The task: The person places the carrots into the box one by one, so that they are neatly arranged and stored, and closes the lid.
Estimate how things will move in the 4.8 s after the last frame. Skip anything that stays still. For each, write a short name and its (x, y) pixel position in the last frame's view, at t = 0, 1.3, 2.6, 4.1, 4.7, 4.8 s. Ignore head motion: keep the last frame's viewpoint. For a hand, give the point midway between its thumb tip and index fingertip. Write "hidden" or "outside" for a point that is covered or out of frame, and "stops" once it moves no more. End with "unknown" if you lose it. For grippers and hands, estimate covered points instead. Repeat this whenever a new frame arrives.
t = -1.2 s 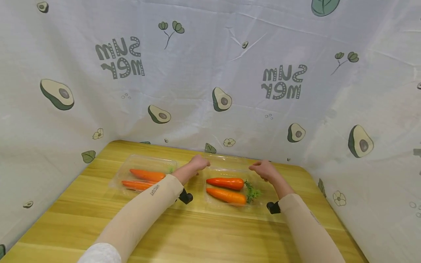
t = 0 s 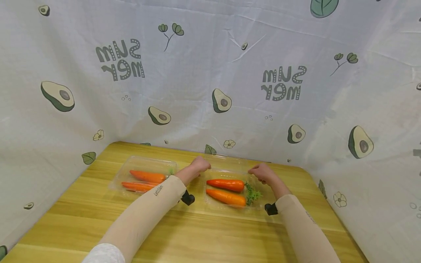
left hand: (215, 166) (217, 162) (216, 157) (218, 157) (216, 162) (216, 164)
right hand: (257, 172) (261, 169) (263, 169) (267, 171) stops

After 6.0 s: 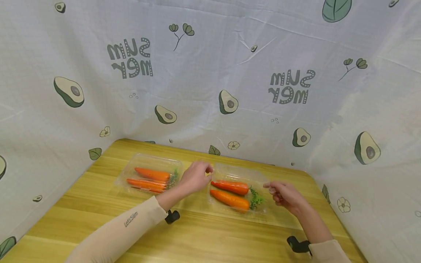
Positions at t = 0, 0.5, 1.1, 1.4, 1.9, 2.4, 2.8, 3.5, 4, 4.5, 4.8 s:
left hand: (220, 176) (219, 178) (219, 188) (219, 191) (217, 192) (219, 203) stops
right hand: (274, 187) (273, 191) (271, 191) (272, 192) (274, 194) (273, 196) (274, 199) (281, 208) (279, 211) (279, 211) (270, 211)

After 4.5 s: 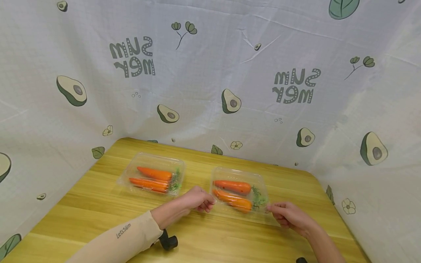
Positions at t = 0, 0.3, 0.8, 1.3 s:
right hand: (282, 213) (273, 212) (274, 214) (277, 215)

